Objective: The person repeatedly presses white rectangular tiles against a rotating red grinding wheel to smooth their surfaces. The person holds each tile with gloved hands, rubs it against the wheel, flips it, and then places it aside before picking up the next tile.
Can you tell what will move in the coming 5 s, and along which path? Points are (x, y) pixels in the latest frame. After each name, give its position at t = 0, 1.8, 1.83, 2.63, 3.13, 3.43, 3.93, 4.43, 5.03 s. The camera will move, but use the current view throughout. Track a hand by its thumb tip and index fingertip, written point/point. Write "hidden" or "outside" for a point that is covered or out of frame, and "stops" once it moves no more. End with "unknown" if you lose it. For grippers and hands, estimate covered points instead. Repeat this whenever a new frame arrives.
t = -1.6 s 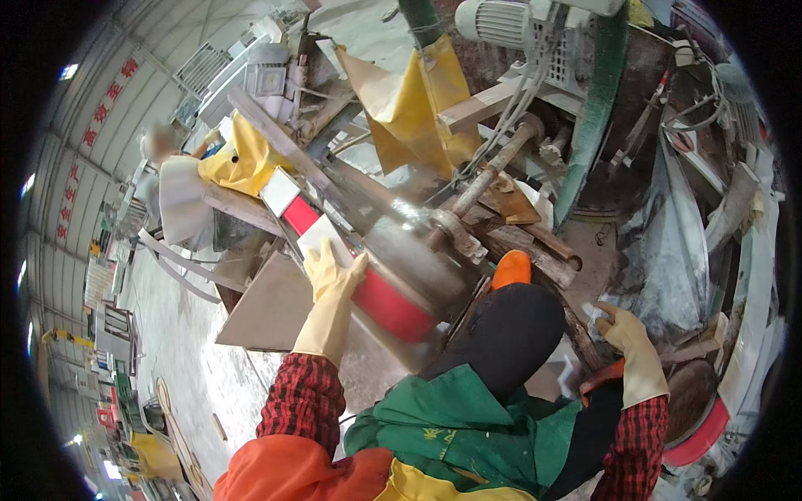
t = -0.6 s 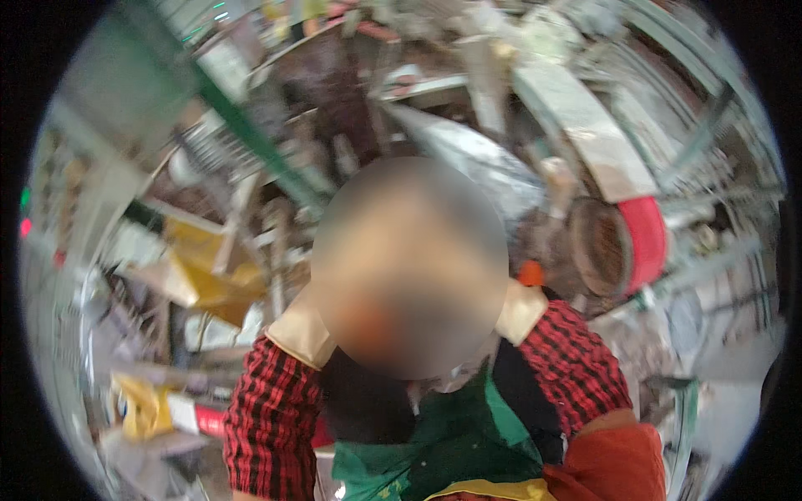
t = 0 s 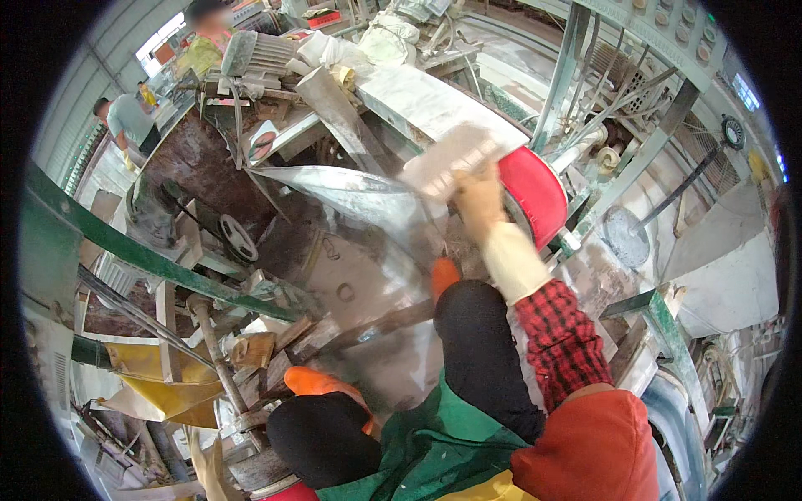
white rectangular tile: (449, 163) (478, 152) stops
left hand: (216, 442)/(197, 425) outside outside outside (224, 496)/(216, 498) (226, 496)/(218, 499) stops
right hand: (452, 173)/(466, 153) (373, 313)/(372, 300) (370, 314)/(369, 301) (354, 331)/(346, 325) (345, 320)/(348, 323) (343, 319)/(347, 322) (340, 324)/(348, 328) (350, 330)/(350, 326) (351, 325)/(356, 325)

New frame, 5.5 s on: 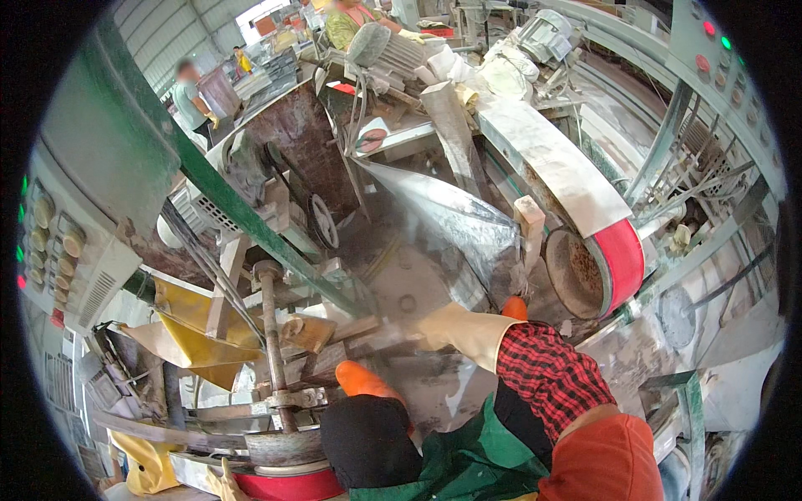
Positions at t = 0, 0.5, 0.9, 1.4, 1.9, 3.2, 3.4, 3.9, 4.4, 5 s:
white rectangular tile: (211, 478) (216, 479) (218, 478) (206, 477) (308, 316) (618, 231) (617, 227) (595, 221) stops
left hand: (231, 459)/(213, 457) (240, 460)/(220, 458) (245, 462)/(224, 459) (228, 466)/(213, 465) (311, 356)/(289, 311) (233, 459)/(215, 455) (231, 464)/(216, 464) (224, 456)/(203, 451) (213, 463)/(203, 462) (215, 463)/(203, 462)
right hand: (430, 342)/(426, 337) (428, 335)/(428, 334) (420, 330)/(423, 335) (429, 333)/(422, 327) (380, 300)/(369, 290) (609, 238)/(627, 227) (605, 238)/(613, 234) (437, 289)/(432, 267) (441, 347)/(427, 333) (435, 348)/(426, 336)

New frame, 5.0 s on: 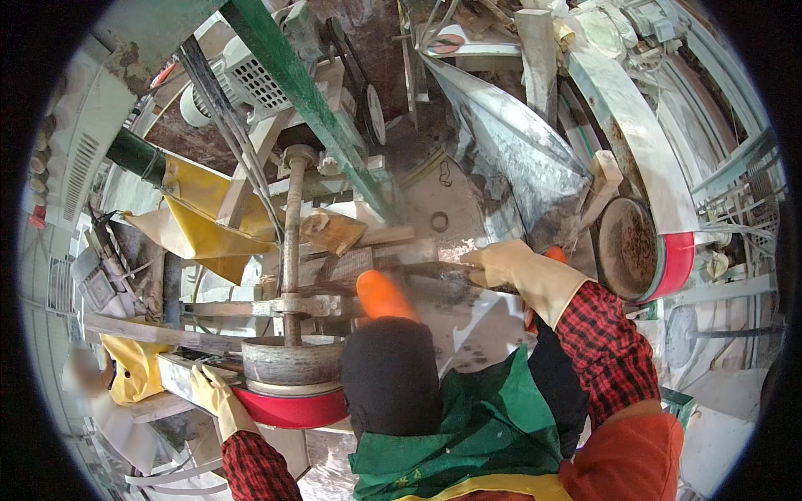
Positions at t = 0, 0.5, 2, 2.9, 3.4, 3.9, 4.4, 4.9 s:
white tile with gray marbling: (190, 381) (193, 381) (199, 385) (199, 384) (200, 384) (198, 385) (346, 228) (591, 162)
left hand: (204, 367)/(193, 364) (207, 366)/(196, 364) (224, 366)/(202, 365) (204, 382)/(196, 365) (214, 372)/(198, 359) (208, 382)/(192, 380) (324, 275)/(300, 213) (421, 221)/(423, 161)
right hand: (473, 278)/(465, 262) (480, 280)/(470, 263) (475, 277)/(461, 259) (473, 273)/(466, 259) (478, 270)/(473, 261) (476, 271)/(468, 264) (429, 223)/(411, 216) (569, 164)/(606, 160)

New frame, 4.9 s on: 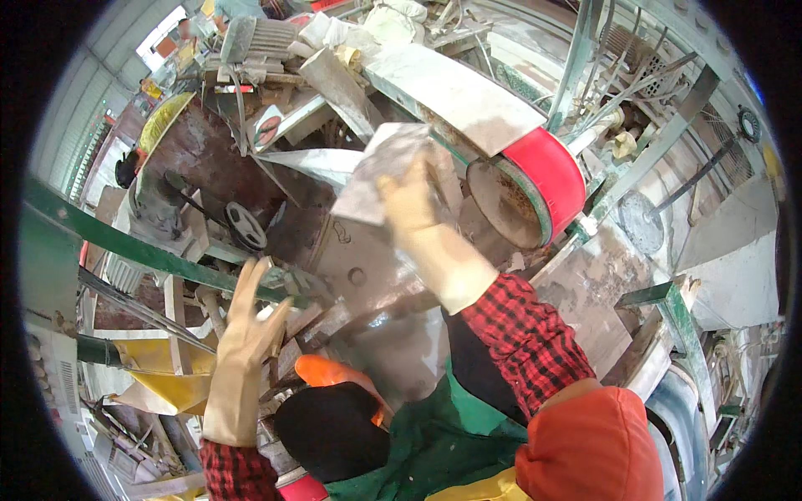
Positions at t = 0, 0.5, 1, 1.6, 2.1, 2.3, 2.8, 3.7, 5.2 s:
white tile with gray marbling: (382, 173) (541, 148) (541, 154) (499, 137) stops
left hand: (285, 310)/(262, 264) (239, 476)/(222, 468) (243, 475)/(233, 479) (233, 484)/(221, 489) (237, 489)/(231, 493) (238, 492)/(231, 495) (242, 492)/(230, 494) (244, 491)/(234, 493) (253, 486)/(241, 491)
right hand: (383, 181)/(422, 148) (541, 153)/(556, 138) (542, 186)/(542, 166) (374, 279)/(367, 262) (394, 282)/(383, 272) (396, 284)/(383, 275) (393, 287)/(382, 276) (399, 280)/(387, 273) (389, 288)/(375, 280)

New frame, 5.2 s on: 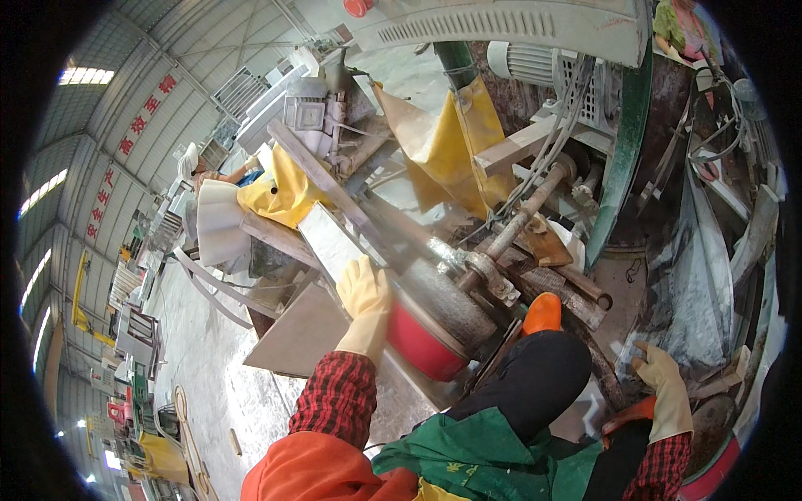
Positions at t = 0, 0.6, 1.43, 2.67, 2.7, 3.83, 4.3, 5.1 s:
white rectangular tile: (351, 268) (353, 273) (361, 280) (354, 267) (347, 269) (722, 316) hidden hidden
left hand: (381, 273)/(367, 259) (393, 276)/(373, 261) (397, 284)/(379, 269) (394, 284)/(379, 260) (384, 284)/(368, 259) (639, 294)/(670, 251) (405, 248)/(391, 223) (365, 266)/(350, 241)
right hand: (638, 364)/(639, 345) (639, 362)/(640, 347) (634, 363)/(634, 346) (640, 362)/(644, 342) (636, 360)/(641, 341) (717, 323)/(735, 331) unknown

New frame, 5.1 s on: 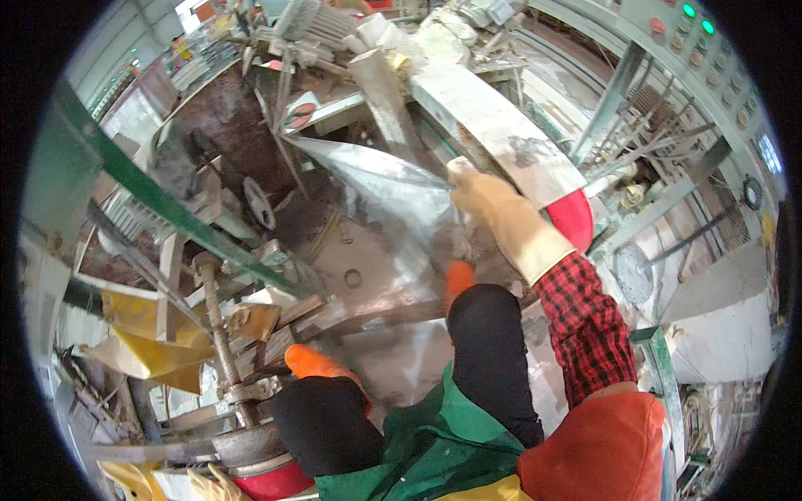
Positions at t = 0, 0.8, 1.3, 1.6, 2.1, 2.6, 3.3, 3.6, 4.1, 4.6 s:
white rectangular tile: (188, 486) (188, 489) (189, 490) (192, 489) (193, 486) (195, 488) (199, 488) stops
left hand: (213, 474)/(188, 471) (203, 472)/(194, 478) (204, 472)/(195, 477) (205, 469)/(196, 475) (208, 470)/(198, 475) (212, 471)/(201, 476) (217, 469)/(205, 475) (220, 468)/(205, 474) stops
right hand: (445, 194)/(450, 183) (395, 292)/(386, 277) (403, 290)/(395, 277) (409, 286)/(401, 276) (402, 290)/(393, 278) (394, 293)/(382, 281) stops

